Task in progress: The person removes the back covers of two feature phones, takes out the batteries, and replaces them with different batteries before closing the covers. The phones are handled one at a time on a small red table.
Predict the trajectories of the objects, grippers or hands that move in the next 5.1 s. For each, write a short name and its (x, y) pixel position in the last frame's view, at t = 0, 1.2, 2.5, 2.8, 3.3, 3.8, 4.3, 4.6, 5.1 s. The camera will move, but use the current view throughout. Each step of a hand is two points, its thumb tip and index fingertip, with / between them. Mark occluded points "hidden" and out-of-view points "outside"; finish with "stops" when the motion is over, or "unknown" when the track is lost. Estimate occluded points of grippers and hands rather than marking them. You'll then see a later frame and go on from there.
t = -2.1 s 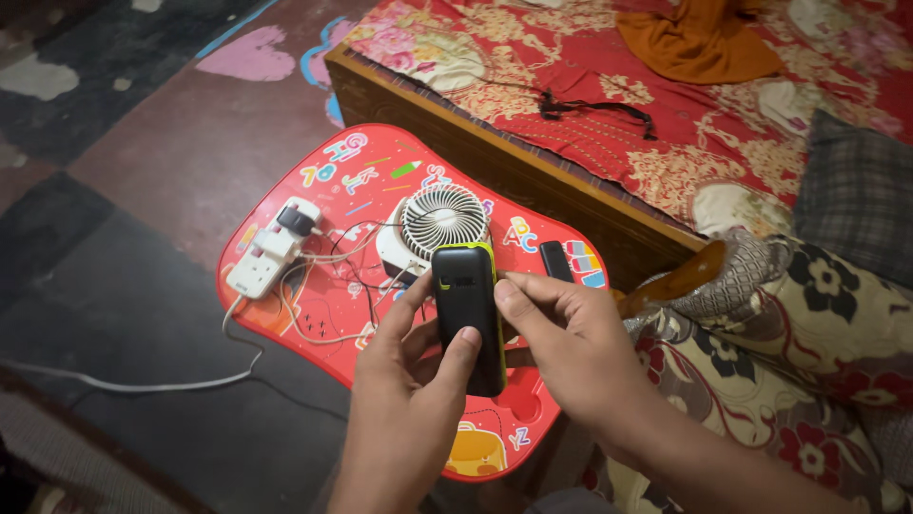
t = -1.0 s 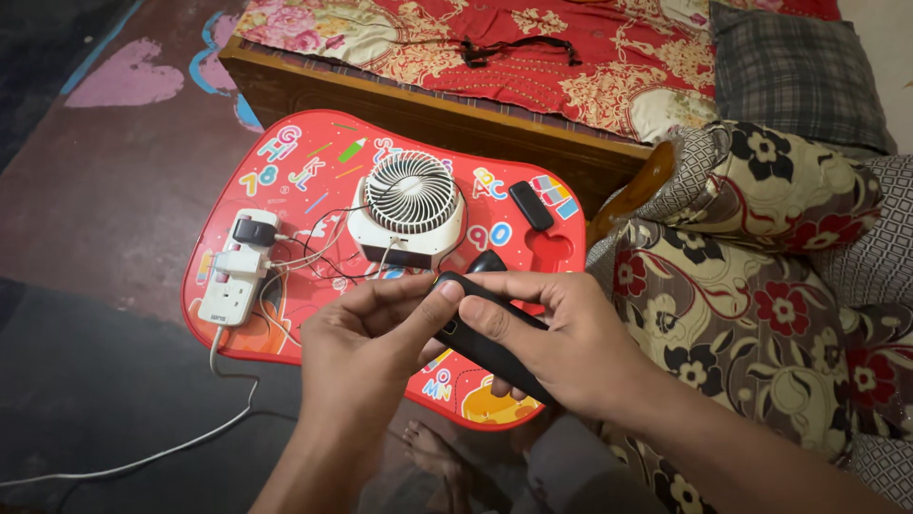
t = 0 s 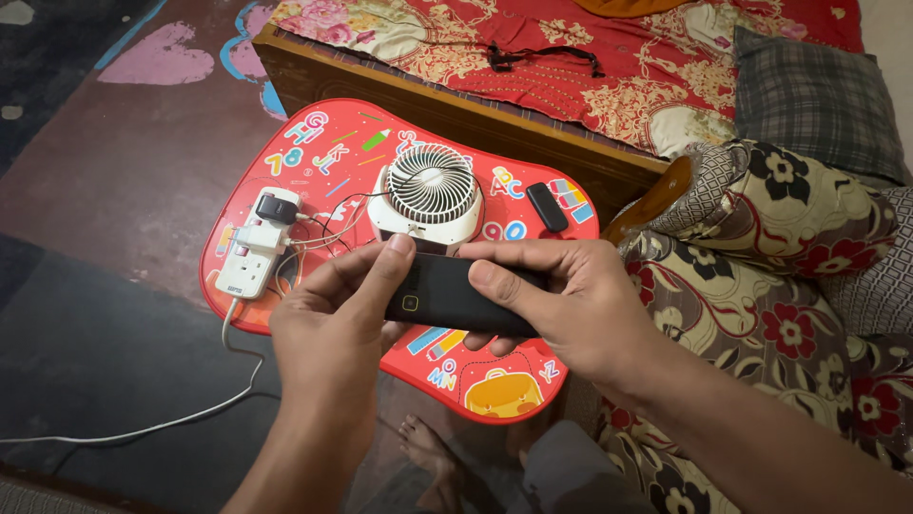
black phone with yellow-green trim: (459, 296) (448, 309) (450, 319) (442, 334) (446, 340) (451, 340) (456, 320) (493, 283) (533, 275)
left hand: (395, 247)/(398, 253) (424, 285)/(396, 272) (424, 293)/(424, 290) (422, 297)/(413, 300) (424, 297)/(411, 304) (445, 305)/(414, 284) (449, 282)/(405, 234) (420, 248)/(429, 256) (482, 282)/(468, 288)
right hand: (482, 274)/(458, 257) (456, 335)/(447, 276) (475, 352)/(467, 291) (471, 375)/(461, 300) (482, 381)/(474, 303) (478, 385)/(478, 314) (488, 368)/(500, 301) (512, 329)/(535, 276) (541, 291)/(561, 276)

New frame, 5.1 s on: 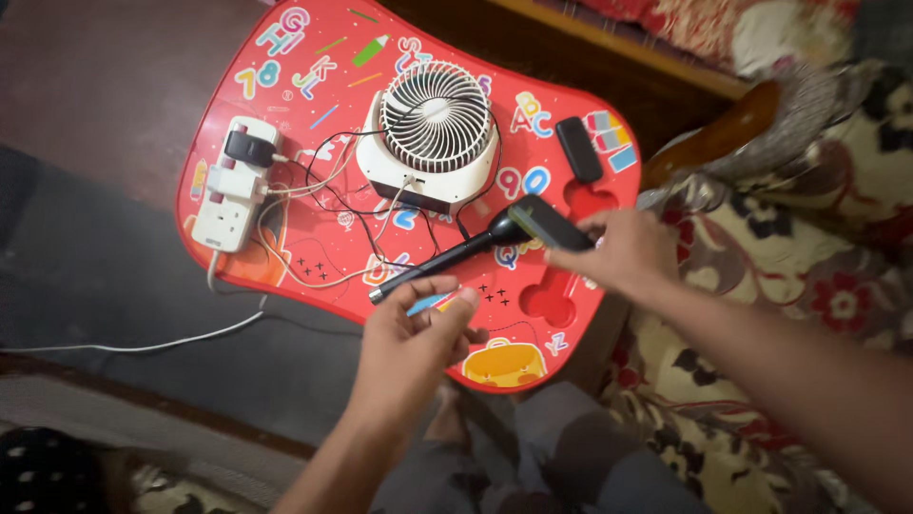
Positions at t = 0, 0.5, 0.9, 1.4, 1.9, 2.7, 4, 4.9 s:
black phone with yellow-green trim: (549, 228) (530, 130) (514, 127) (516, 167) stops
plain black feature phone: (579, 150) (579, 150) (579, 150) (568, 97) (577, 126) (441, 178) hidden hidden
black phone back cover: hidden hidden hidden hidden hidden (413, 241) (503, 362) (710, 276)
left hand: (470, 293)/(459, 285) (494, 195)/(482, 204) (515, 177)/(500, 186) (524, 178)/(504, 180) (452, 185)/(433, 191) (376, 248)/(409, 207) (505, 437)/(479, 368) (732, 344)/(651, 299)
right hand: (554, 263)/(582, 239) (526, 164)/(551, 157) (513, 165)/(541, 133) (554, 164)/(589, 128) (555, 195)/(573, 210) (451, 318)/(446, 265) (550, 401)/(526, 250) (786, 168)/(670, 207)

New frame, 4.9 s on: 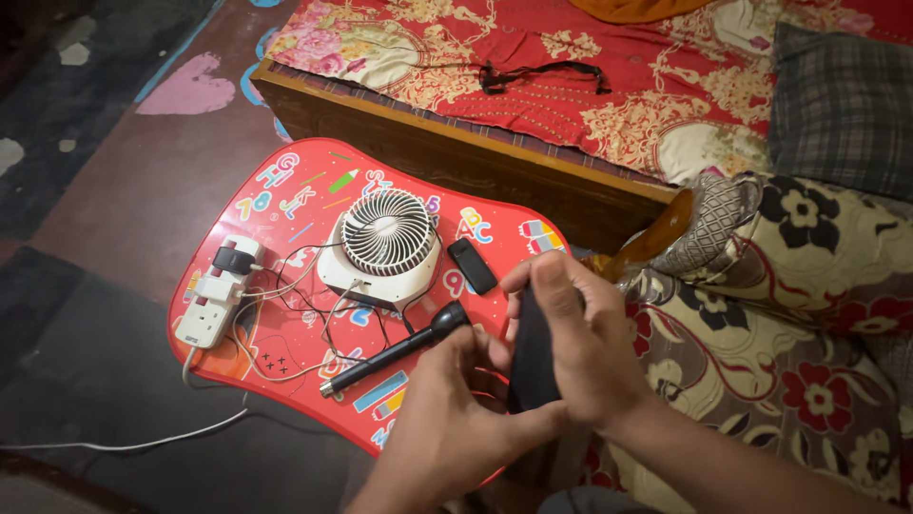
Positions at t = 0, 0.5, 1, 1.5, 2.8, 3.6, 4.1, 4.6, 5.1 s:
plain black feature phone: (534, 351) (519, 356) (541, 362) (509, 285) (338, 309) (268, 348) (248, 388) (269, 344) (254, 310)
black phone back cover: (534, 351) (519, 356) (541, 361) (509, 284) (342, 308) (274, 347) (259, 386) (276, 342) (253, 310)
left hand: (559, 418)/(501, 372) (544, 424)/(501, 369) (576, 427)/(503, 369) (536, 346)/(448, 297) (339, 355)/(321, 282) (242, 369)/(239, 320) (242, 413)/(272, 407) (266, 413)/(273, 370) (236, 341)/(273, 341)
right hand: (553, 260)/(510, 291) (546, 261)/(496, 305) (597, 248)/(521, 303) (610, 147)/(502, 212) (367, 285)/(337, 313) (299, 286)/(288, 325) (268, 302)/(254, 300) (294, 274)/(282, 264) (263, 229)/(247, 231)

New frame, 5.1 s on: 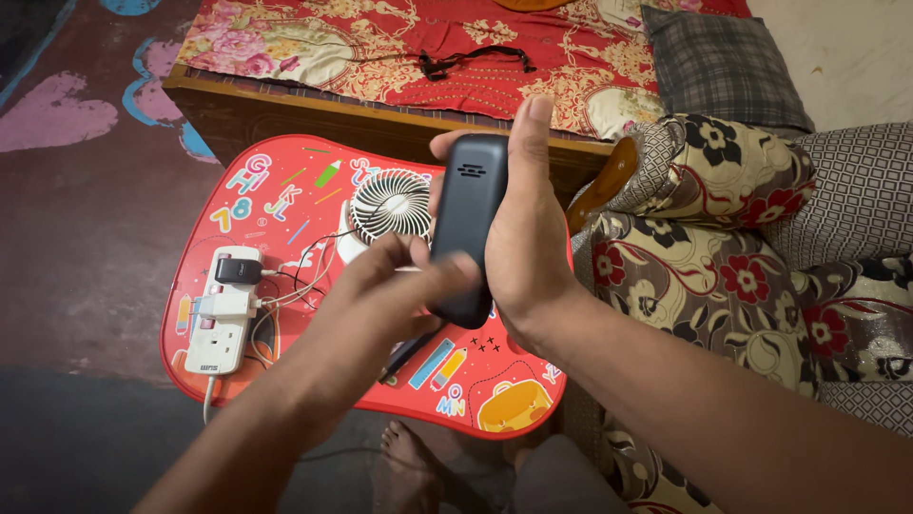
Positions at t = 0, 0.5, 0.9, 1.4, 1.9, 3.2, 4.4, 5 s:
plain black feature phone: (468, 228) (459, 261) (474, 255) (487, 239) (538, 213) (636, 156) (600, 188) (597, 206)
black phone back cover: (468, 228) (459, 261) (474, 255) (487, 239) (538, 213) (636, 156) (554, 184) (568, 215)
left hand: (462, 259)/(444, 280) (449, 174)/(492, 212) (462, 159)/(498, 198) (460, 154)/(504, 172) (511, 162)/(549, 183) (672, 208)/(584, 166) (570, 215)/(546, 207) (547, 187)/(594, 205)
right hand: (551, 110)/(439, 158) (492, 150)/(445, 188) (503, 155)/(456, 215) (514, 134)/(468, 201) (572, 150)/(513, 192) (718, 43)/(601, 132) (611, 83)/(571, 166) (573, 125)/(549, 138)

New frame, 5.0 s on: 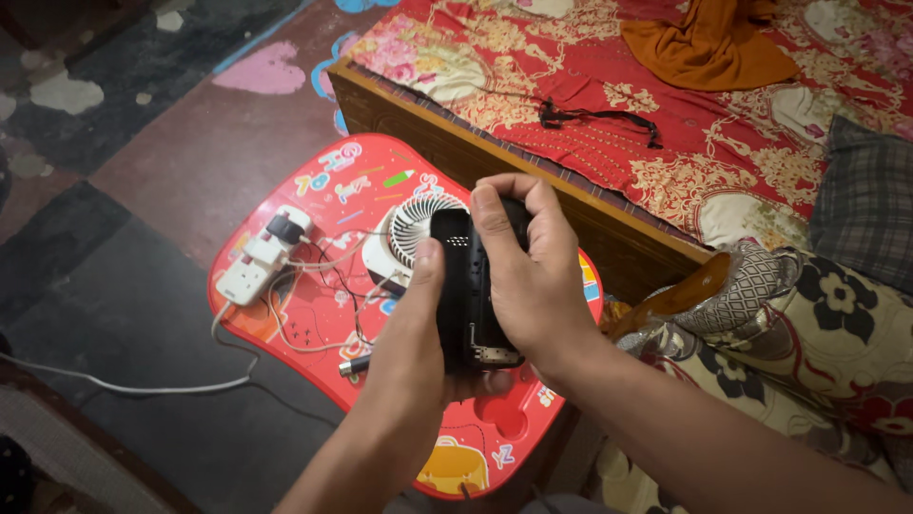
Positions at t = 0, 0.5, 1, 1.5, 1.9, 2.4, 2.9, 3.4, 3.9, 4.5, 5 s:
plain black feature phone: (491, 290) (413, 281) (325, 285) (174, 247) (155, 250) (196, 273) (157, 261) (234, 254) (318, 274) (413, 250) (432, 259)
black phone battery: (491, 311) (422, 307) (333, 314) (182, 269) (234, 217) (208, 290) (164, 292) (204, 292) (338, 262) (414, 285) (432, 291)
left hand: (429, 248)/(501, 288) (372, 257)/(446, 264) (288, 260)/(363, 281) (143, 201)/(211, 231) (120, 205)/(191, 246) (173, 232)/(227, 275) (116, 209)/(196, 274) (211, 212)/(272, 261) (288, 203)/(378, 252) (386, 216)/(443, 249) (404, 222)/(462, 253)
right hand: (482, 197)/(477, 201) (420, 251)/(421, 225) (329, 266)/(335, 271) (187, 222)/(205, 235) (240, 207)/(255, 216) (212, 282)/(229, 271) (166, 293)/(188, 272) (205, 298)/(211, 259) (348, 263)/(349, 212) (430, 286)/(408, 229) (462, 302)/(424, 243)

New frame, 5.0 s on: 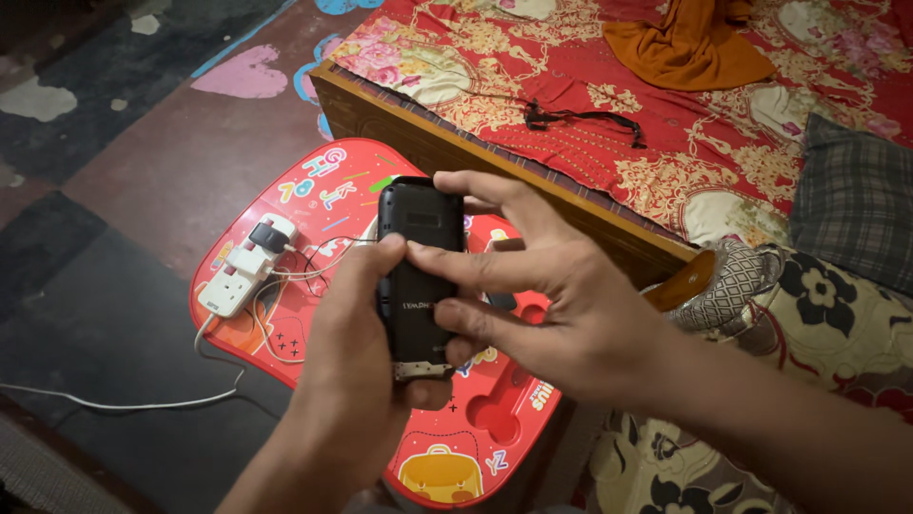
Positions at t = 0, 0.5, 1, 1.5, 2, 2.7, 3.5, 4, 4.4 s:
plain black feature phone: (421, 278) (451, 269) (509, 272) (493, 321) (483, 339) (359, 423) outside outside outside
black phone back cover: hidden hidden hidden hidden (530, 327) (494, 366) outside outside outside
black phone battery: (421, 311) (455, 301) (519, 301) (508, 361) (486, 371) (377, 455) hidden hidden hidden
left hand: (391, 242)/(450, 271) (424, 247)/(469, 272) (484, 264)/(531, 258) (485, 328)/(504, 311) (466, 330)/(482, 316) (357, 394)/(376, 357) outside outside outside
right hand: (451, 323)/(412, 265) (483, 315)/(447, 257) (537, 270)/(521, 261) (514, 326)/(485, 313) (506, 330)/(487, 320) (510, 373)/(480, 345) outside outside outside

